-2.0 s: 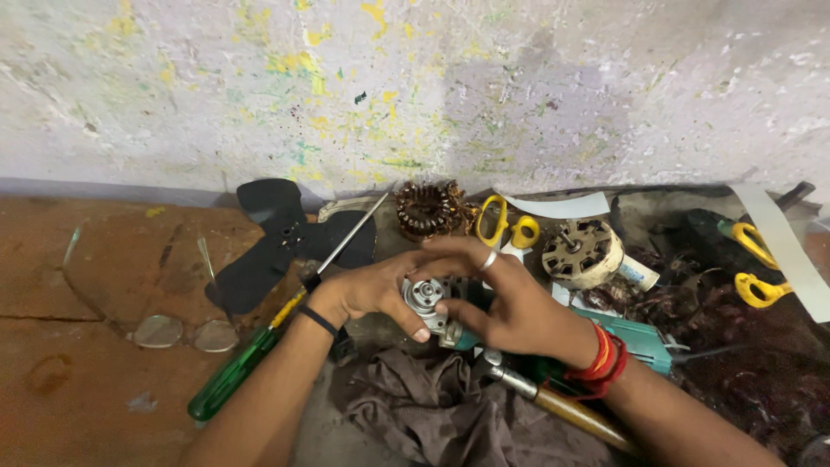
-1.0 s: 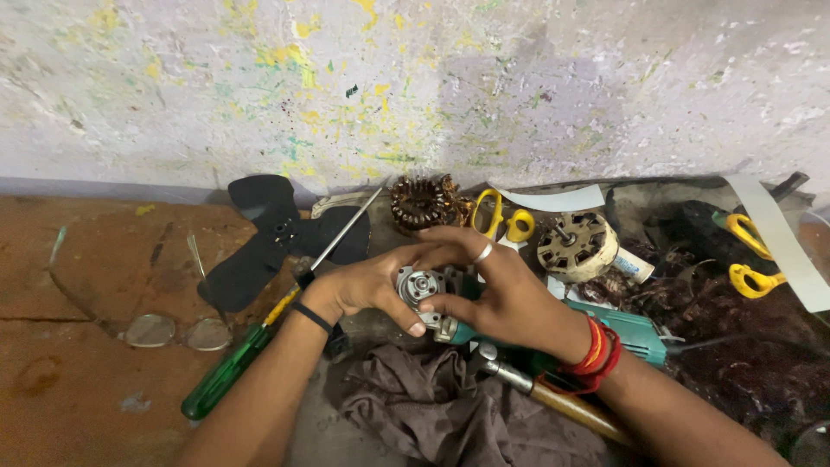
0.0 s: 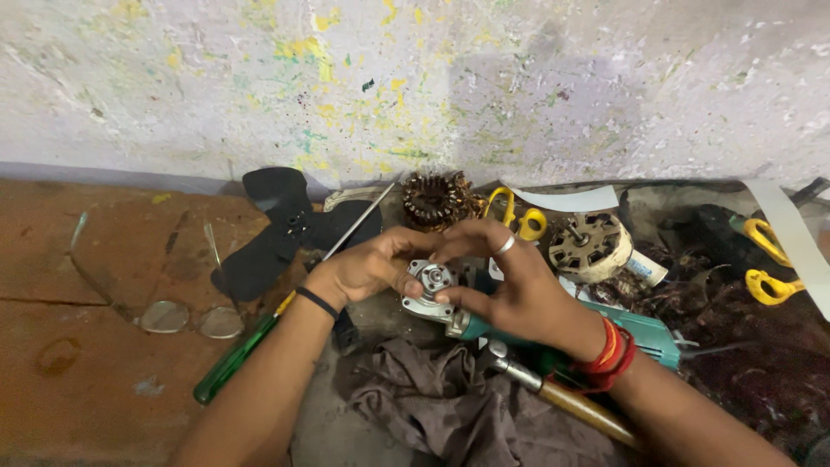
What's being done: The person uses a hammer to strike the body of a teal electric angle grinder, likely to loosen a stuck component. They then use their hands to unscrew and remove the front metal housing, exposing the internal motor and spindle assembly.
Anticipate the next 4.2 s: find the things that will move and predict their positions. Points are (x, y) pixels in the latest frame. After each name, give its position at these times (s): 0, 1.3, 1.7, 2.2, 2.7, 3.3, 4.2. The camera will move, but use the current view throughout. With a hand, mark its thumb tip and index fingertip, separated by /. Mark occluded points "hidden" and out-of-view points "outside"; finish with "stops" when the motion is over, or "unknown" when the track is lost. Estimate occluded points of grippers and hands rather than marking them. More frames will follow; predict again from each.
left hand: (417, 298)/(455, 255) (417, 310)/(448, 279) (419, 312)/(446, 284) (417, 312)/(451, 282) (419, 315)/(441, 292) (420, 315)/(451, 288) (421, 315)/(452, 283)
right hand: (439, 300)/(446, 228) (444, 310)/(440, 233) (441, 306)/(458, 244) (443, 307)/(448, 234) (445, 304)/(457, 239) (435, 311)/(459, 237) (435, 306)/(464, 239)

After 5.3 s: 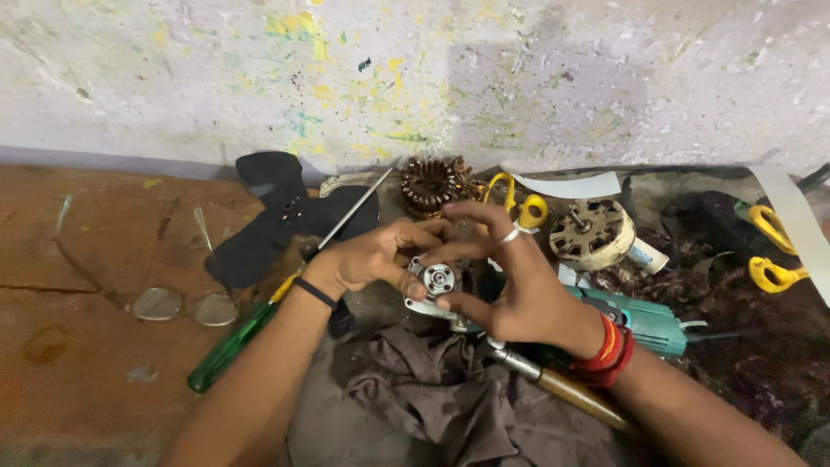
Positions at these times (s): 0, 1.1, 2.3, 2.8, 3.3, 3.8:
teal angle grinder: (551, 311) (550, 313) (539, 298) (538, 310) (531, 309) (530, 312)
wooden-handled hammer: (552, 383) (552, 383) (501, 363) (531, 241) (534, 237) (522, 243)
right hand: (440, 306)/(452, 215) (440, 297)/(459, 217) (517, 375)/(473, 355) (501, 258)/(490, 217) (496, 253)/(484, 204) (497, 264)/(477, 224)

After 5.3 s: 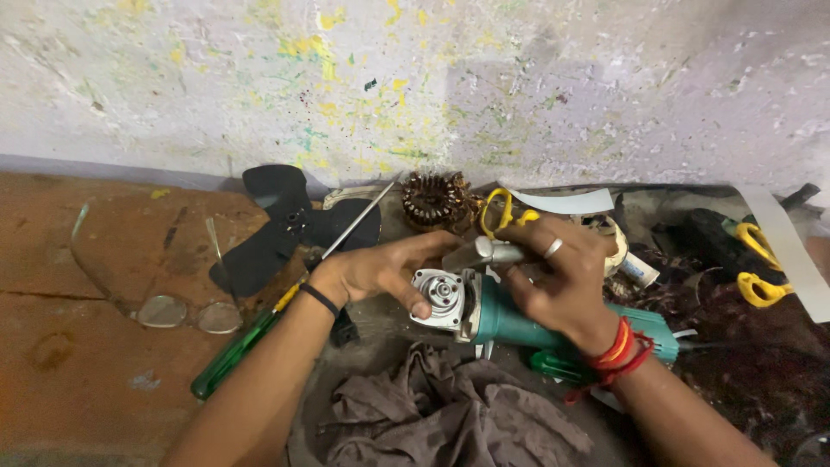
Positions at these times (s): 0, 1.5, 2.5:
left hand: (425, 316)/(468, 249) (425, 328)/(470, 262) (421, 336)/(464, 287)
right hand: (510, 265)/(506, 232) (507, 272)/(495, 237) (491, 256)/(492, 216)

